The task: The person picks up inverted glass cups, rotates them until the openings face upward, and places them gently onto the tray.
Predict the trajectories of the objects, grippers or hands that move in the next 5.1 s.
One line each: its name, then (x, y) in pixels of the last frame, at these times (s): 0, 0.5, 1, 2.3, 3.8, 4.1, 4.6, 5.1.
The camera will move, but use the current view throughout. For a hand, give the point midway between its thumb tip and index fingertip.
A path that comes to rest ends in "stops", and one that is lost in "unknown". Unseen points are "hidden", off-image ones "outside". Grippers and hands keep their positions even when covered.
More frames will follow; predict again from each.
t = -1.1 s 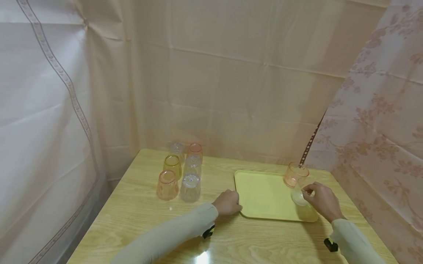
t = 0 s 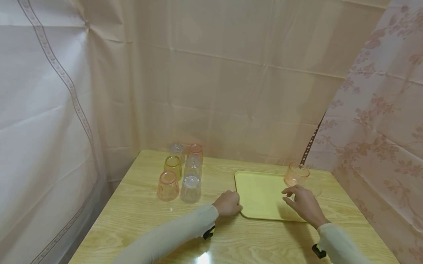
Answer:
left hand: (238, 208) (238, 208) (238, 209) (236, 206) (199, 182) (198, 182) stops
right hand: (283, 196) (271, 202) (261, 210) (248, 217) stops

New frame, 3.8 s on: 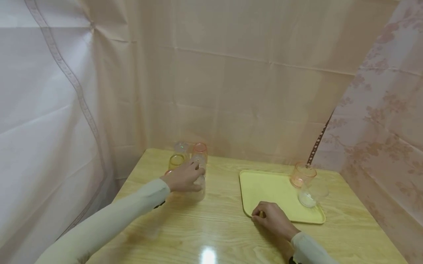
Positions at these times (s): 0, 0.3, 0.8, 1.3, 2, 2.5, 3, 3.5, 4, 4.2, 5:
clear faceted glass cup: (196, 189) (196, 189) (196, 187) (196, 188) (197, 189) (203, 188) (206, 189) (211, 187) (216, 187) (217, 188) (224, 189)
left hand: (203, 181) (202, 181) (201, 181) (200, 183) (202, 183) (206, 181) (208, 181) (211, 181) (215, 182) (217, 183) (222, 186)
right hand: (252, 217) (252, 217) (252, 217) (252, 217) (252, 217) (252, 217) (252, 217) (252, 217) (252, 217) (252, 217) (247, 205)

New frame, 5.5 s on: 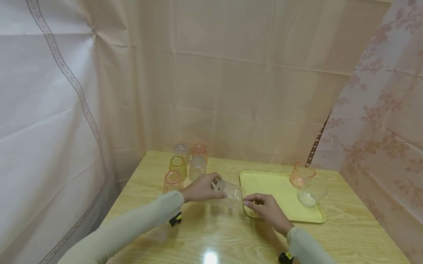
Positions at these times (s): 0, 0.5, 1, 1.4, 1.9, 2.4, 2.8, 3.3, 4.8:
clear faceted glass cup: (228, 191) (232, 191) (237, 191) (242, 193) (247, 191) (253, 191) (258, 189) (263, 188) (292, 200)
left hand: (225, 189) (227, 189) (230, 190) (228, 196) (231, 204) (235, 208) (241, 211) stops
right hand: (245, 201) (246, 197) (250, 194) (254, 195) (258, 194) (265, 194) (269, 192) (273, 191) (299, 200)

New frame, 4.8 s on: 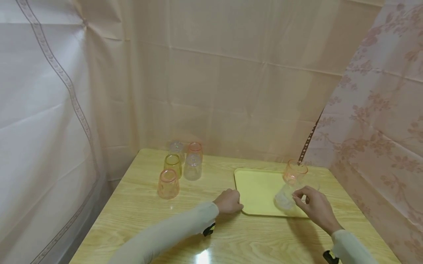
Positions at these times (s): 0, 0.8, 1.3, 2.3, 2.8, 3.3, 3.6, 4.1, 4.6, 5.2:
clear faceted glass cup: (288, 197) (294, 201) (295, 201) stops
left hand: (238, 206) (238, 207) (238, 207) (239, 208) (239, 207) (239, 208) (239, 208) (239, 208) (232, 200) (210, 182)
right hand: (293, 197) (297, 205) (296, 205) (282, 199) (271, 205) (259, 209) (254, 210) (249, 213) stops

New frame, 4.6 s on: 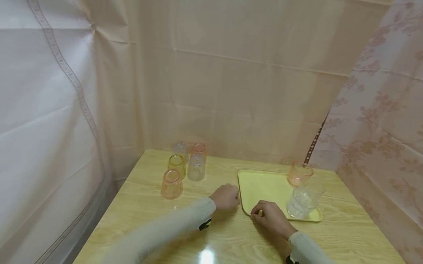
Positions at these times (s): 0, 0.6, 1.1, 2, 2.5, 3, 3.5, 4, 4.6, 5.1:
pink-orange glass cup: (172, 184) (172, 184) (172, 184) (172, 184) (175, 183) (176, 184) (175, 184) (177, 184) (182, 186) (188, 186)
left hand: (235, 201) (213, 182) (197, 175) (181, 177) (178, 178) (177, 178) (177, 179) (178, 177) (183, 178) (190, 179)

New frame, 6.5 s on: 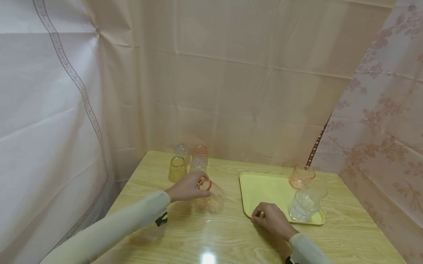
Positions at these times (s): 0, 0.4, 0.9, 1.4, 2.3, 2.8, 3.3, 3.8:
pink-orange glass cup: (211, 192) (218, 193) (223, 194) (230, 195) (237, 192) (241, 192) (247, 189) (253, 187)
left hand: (211, 187) (217, 188) (222, 189) (229, 190) (234, 189) (234, 191) (231, 201) (236, 208)
right hand: (252, 219) (253, 218) (253, 218) (252, 216) (252, 198) (255, 194) (258, 191) (264, 189)

